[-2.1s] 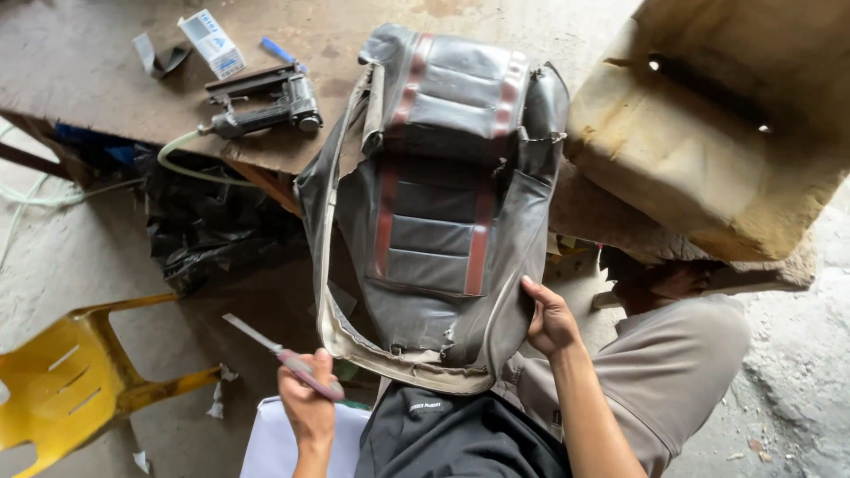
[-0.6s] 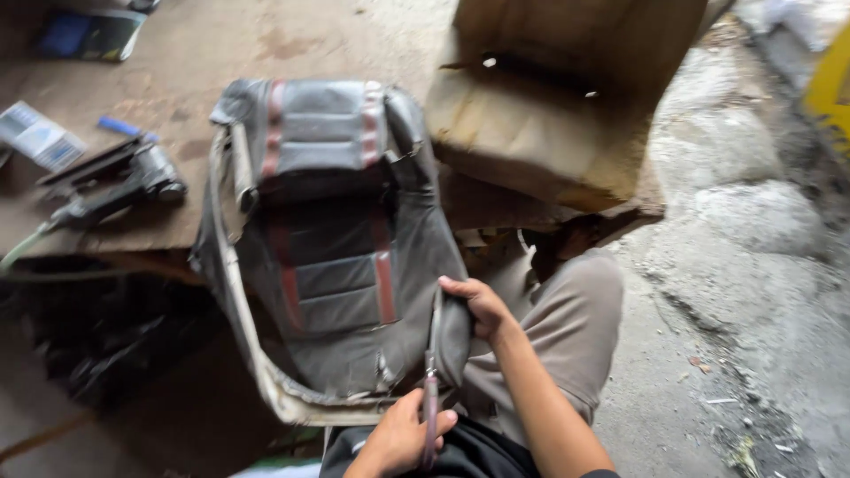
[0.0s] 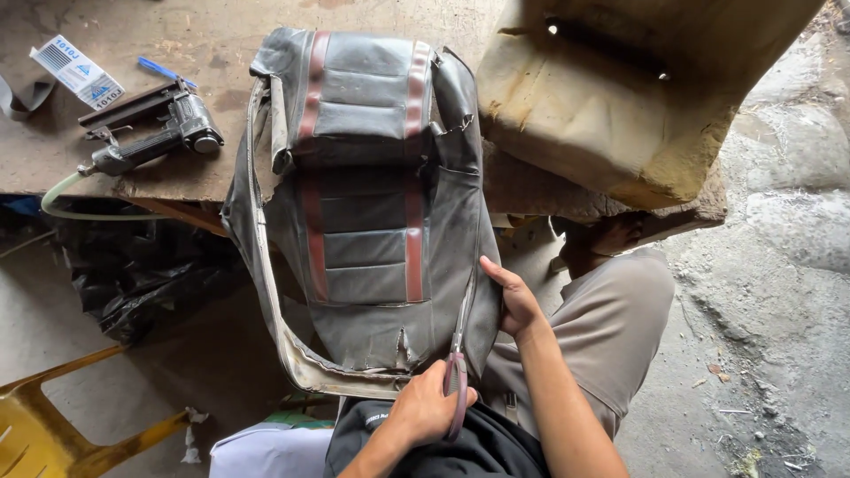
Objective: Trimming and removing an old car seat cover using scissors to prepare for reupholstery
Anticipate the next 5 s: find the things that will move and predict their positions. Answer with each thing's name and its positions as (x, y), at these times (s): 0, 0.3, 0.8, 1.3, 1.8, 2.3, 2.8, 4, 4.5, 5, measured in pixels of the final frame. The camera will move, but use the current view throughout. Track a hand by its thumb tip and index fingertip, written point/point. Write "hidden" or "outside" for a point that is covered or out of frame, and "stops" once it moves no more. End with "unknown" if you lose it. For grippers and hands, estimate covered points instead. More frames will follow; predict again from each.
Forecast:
pink-handled scissors: (457, 355) (455, 336) (449, 314) (445, 319) (444, 334) (444, 324) (445, 311) (451, 266) (449, 262) (452, 257)
gray seat cover with red stripes: (364, 215) (364, 215) (367, 219) (373, 221) (373, 222) (376, 221) (377, 218) (385, 223) (379, 227) (361, 231)
left hand: (472, 394)/(454, 390) (474, 366)/(449, 360) (467, 332)/(437, 338) (462, 344)/(433, 345) (459, 363)/(433, 359) (454, 351)/(429, 346) (456, 331)/(432, 332) (459, 293)/(431, 289) (454, 288)/(429, 278) (464, 291)/(433, 269)
right hand: (482, 260)/(464, 271) (480, 265)/(461, 272) (469, 273)/(466, 261) (467, 275)/(461, 269) (471, 273)/(465, 269) (469, 278)/(465, 273) (467, 277)/(464, 272) (451, 284)/(460, 281) (443, 292)/(452, 286) (453, 299)/(456, 291)

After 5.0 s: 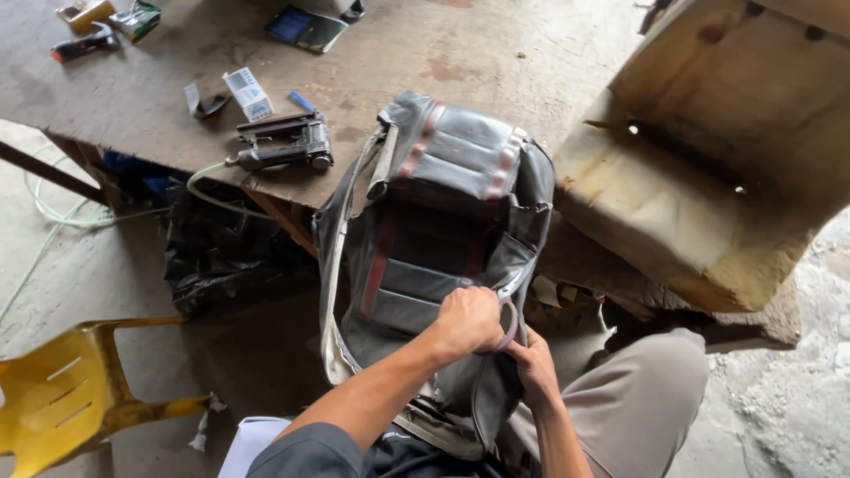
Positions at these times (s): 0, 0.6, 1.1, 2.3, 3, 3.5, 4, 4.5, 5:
pink-handled scissors: (503, 300) (458, 336) (447, 356) (501, 329) (509, 342) (514, 341) (515, 341) (516, 342) (520, 333)
gray seat cover with red stripes: (428, 259) (410, 268) (410, 279) (456, 260) (464, 271) stops
left hand: (508, 334)/(483, 307) (451, 362)/(437, 361) (437, 393)/(435, 384) (494, 353)/(485, 340) (500, 367)/(491, 361) (503, 367)/(494, 361) (508, 368)/(494, 362) (510, 370)/(499, 360) (525, 353)/(500, 348)
right hand: (495, 341)/(499, 335) (506, 298)/(479, 298) (500, 317)/(489, 311) (536, 313)/(535, 300) (590, 318)/(580, 305) (586, 316)/(598, 304) (597, 328)/(592, 304) (553, 301)/(548, 303) (545, 303)/(543, 299)

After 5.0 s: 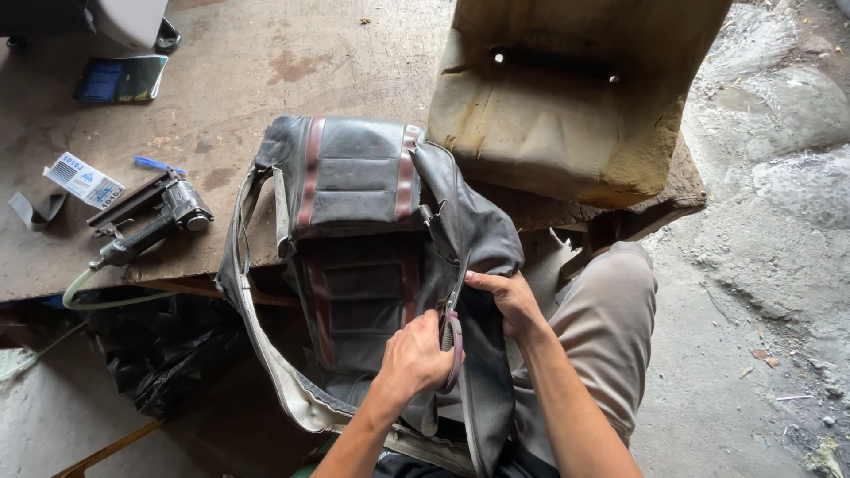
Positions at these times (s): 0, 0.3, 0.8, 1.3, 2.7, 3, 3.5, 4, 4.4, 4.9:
pink-handled scissors: (450, 317) (446, 322) (443, 324) (441, 319) (438, 342) (441, 360) (453, 355) (446, 346) (450, 335) (447, 333)
left hand: (460, 337)/(439, 339) (451, 324)/(433, 342) (448, 326)/(430, 338) (440, 352)/(425, 335) (444, 348)/(428, 348) (447, 396)/(437, 375) (459, 394)/(451, 390) (453, 385)/(445, 374) (460, 337)/(445, 357) (455, 344)/(441, 349)
right hand: (462, 277)/(461, 274) (458, 280)/(461, 271) (454, 283)/(459, 269) (439, 285)/(456, 274) (458, 293)/(458, 276) (464, 292)/(466, 277) (468, 292)/(462, 295) stops

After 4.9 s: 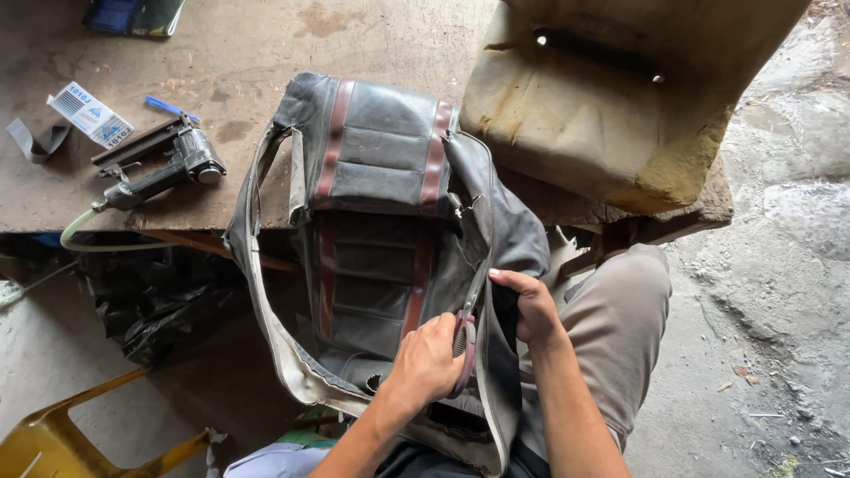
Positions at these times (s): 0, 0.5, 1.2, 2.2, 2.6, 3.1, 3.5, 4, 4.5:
pink-handled scissors: (465, 319) (464, 320) (233, 326) (48, 144) (355, 347) (389, 328) (406, 330) (413, 333) (416, 323)
gray seat cover with red stripes: (385, 263) (384, 266) (364, 270) (309, 243) (336, 237) (361, 240) (382, 240) stops
left hand: (473, 331)/(456, 334) (470, 334)/(452, 338) (286, 323)/(230, 331) (119, 154)/(34, 152) (351, 366)/(354, 350) (392, 343)/(379, 332) (402, 353)/(388, 351) (401, 368)/(395, 358) (402, 352)/(395, 347)
right hand: (491, 275)/(482, 277) (495, 280)/(490, 271) (577, 213)/(545, 226) (431, 257)/(433, 251) (472, 261)/(478, 254) (471, 289)/(481, 291) (472, 286)/(473, 275) stops

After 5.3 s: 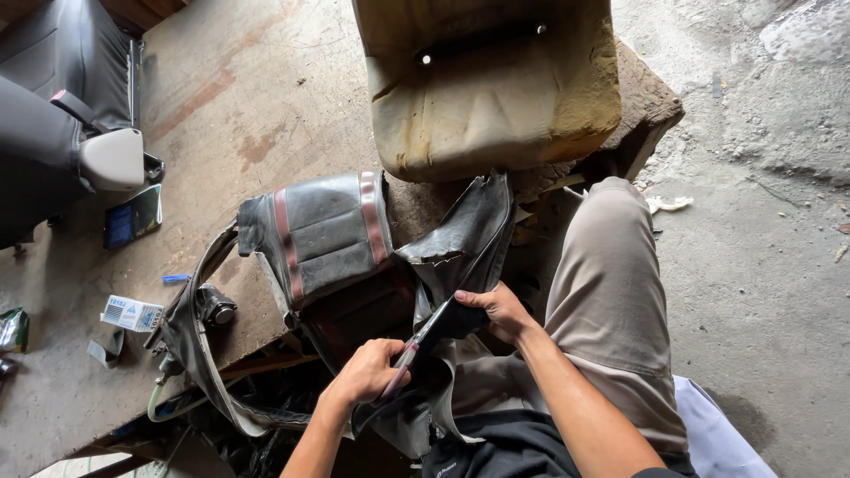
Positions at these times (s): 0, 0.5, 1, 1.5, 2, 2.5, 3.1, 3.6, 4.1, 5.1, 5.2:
pink-handled scissors: (410, 347) (419, 334) (424, 326) (435, 316) (441, 313) (451, 303) (451, 302) (452, 296) (444, 308) (441, 314) (438, 315)
gray seat cover with red stripes: (349, 297) (353, 290) (356, 291) (356, 291) (360, 287) (363, 284) (361, 285) (359, 281) (346, 287) (349, 267) (347, 267)
left hand: (403, 380)/(393, 373) (411, 365)/(403, 360) (420, 356)/(410, 351) (428, 345)/(417, 338) (434, 341)/(427, 337) (454, 315)/(437, 322) (462, 317)/(436, 318) (460, 304)/(432, 309) (463, 336)/(444, 316) (443, 339)/(446, 309) (438, 335)/(444, 310)
right hand: (455, 296)/(455, 291) (458, 295)/(466, 300) (462, 288)/(461, 295) (475, 271)/(459, 277) (474, 274)/(460, 279) (472, 277)/(460, 276) (457, 280)/(458, 279) (479, 277)/(463, 281) (469, 234)/(464, 230) (469, 234)/(472, 242) (467, 235)/(474, 245)

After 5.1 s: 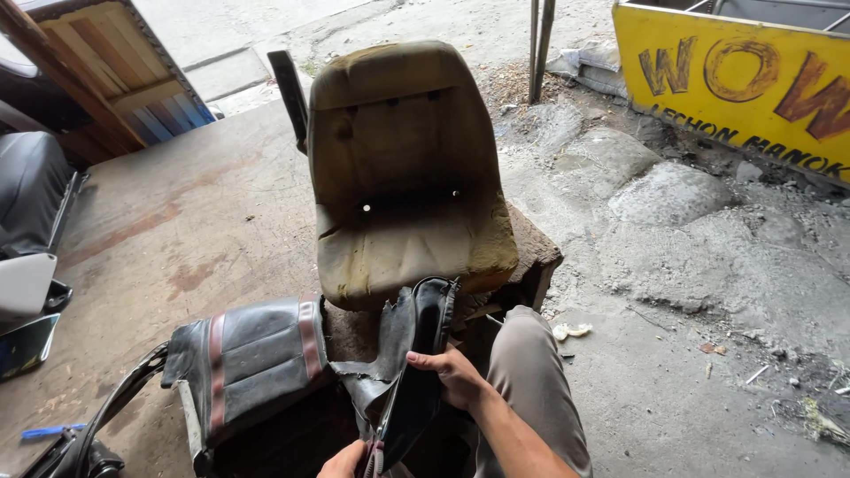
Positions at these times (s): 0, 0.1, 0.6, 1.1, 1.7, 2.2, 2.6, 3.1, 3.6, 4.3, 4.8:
pink-handled scissors: (377, 449) (374, 450) (372, 437) (379, 433) (380, 428) (381, 418) (383, 406) (391, 415) (394, 416) (397, 418) (400, 422)
gray seat cover with red stripes: (287, 396) (285, 396) (278, 421) (279, 416) (277, 411) (277, 412) (277, 412) (275, 412) (279, 413) (280, 421) (276, 422)
left hand: (380, 477)/(383, 443) (374, 475)/(380, 444) (373, 469)/(361, 442) (390, 456)/(379, 435) (386, 452)/(376, 437) (386, 441)/(361, 444) (385, 439)/(365, 438) (398, 437)/(372, 446) (392, 448)/(374, 444) (399, 454)/(380, 446) (402, 462)/(392, 456)
right hand: (406, 357)/(409, 366) (405, 358)/(411, 368) (408, 351)/(410, 361) (411, 349)/(399, 357) (407, 352)/(394, 361) (405, 356)/(394, 365) (404, 362)/(392, 367) (419, 345)/(411, 359) (416, 349)/(409, 361) (416, 352)/(412, 368) (412, 355)/(412, 368)

